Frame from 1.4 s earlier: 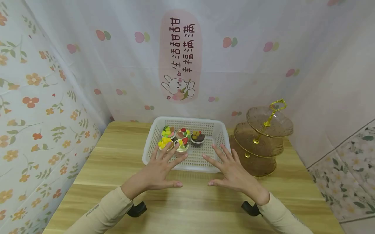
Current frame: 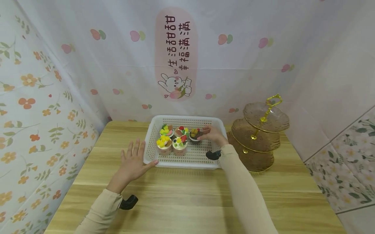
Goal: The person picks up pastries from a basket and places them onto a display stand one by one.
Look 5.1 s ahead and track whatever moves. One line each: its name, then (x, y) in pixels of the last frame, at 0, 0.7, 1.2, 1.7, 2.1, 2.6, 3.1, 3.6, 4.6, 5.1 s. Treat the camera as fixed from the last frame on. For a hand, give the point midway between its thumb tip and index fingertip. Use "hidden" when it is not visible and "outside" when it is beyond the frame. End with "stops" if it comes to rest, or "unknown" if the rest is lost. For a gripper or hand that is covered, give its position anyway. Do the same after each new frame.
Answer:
chocolate cupcake with yellow fruit: (196, 135) (197, 135) (196, 135) (197, 134) (198, 125) (202, 123) (218, 121) (258, 114) (270, 120) (269, 120)
right hand: (201, 133) (199, 135) (198, 135) (199, 133) (200, 126) (207, 123) (224, 122) (265, 114) (277, 120) (277, 120)

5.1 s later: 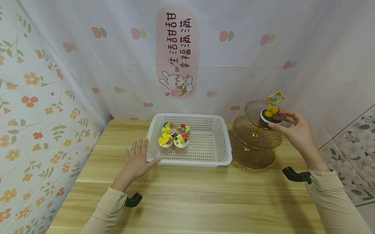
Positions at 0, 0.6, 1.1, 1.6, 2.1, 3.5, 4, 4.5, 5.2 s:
oval fruit tart with red and green toppings: (183, 129) (183, 129) (183, 129) (183, 129) (183, 129) (185, 129) (189, 119) (197, 122) (240, 133)
right hand: (279, 117) (284, 119) (244, 144) (197, 124) (190, 127) (187, 130) (190, 120) (198, 122) (244, 134)

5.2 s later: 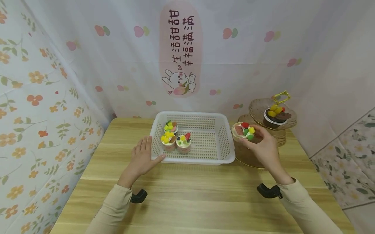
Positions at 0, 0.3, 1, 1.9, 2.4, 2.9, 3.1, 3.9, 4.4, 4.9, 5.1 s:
oval fruit tart with red and green toppings: (243, 131) (253, 135) stops
right hand: (248, 132) (258, 136) (259, 133) (258, 134) (258, 135) (241, 145) (219, 134) (179, 126) (176, 128) stops

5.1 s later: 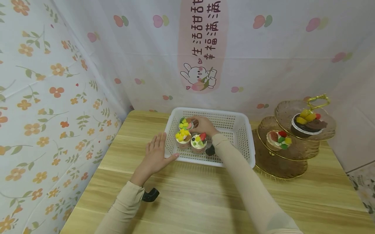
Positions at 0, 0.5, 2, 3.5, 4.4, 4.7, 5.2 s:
pink cupcake with yellow and green toppings: (186, 124) (185, 125) (209, 118) (314, 150) (306, 145) stops
right hand: (190, 126) (189, 125) (214, 119) (323, 153) (313, 146) (311, 147) (309, 147)

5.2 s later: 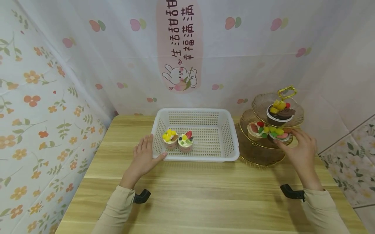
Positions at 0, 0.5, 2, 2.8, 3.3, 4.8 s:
cream cupcake with strawberry and blueberry: (186, 142) (186, 142) (185, 141) (186, 140) (187, 132) (255, 161)
right hand: (284, 136) (263, 148) (190, 139) (189, 139) (190, 130) (264, 163)

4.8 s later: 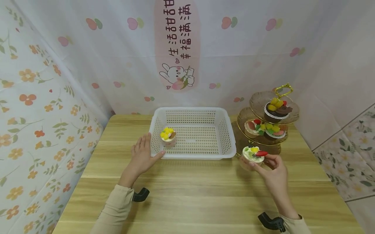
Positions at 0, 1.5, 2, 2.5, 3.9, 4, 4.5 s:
cream cupcake with strawberry and blueberry: (252, 158) (251, 152) (252, 151) (252, 149) stops
right hand: (260, 160) (259, 153) (261, 151) (261, 150) (260, 158) stops

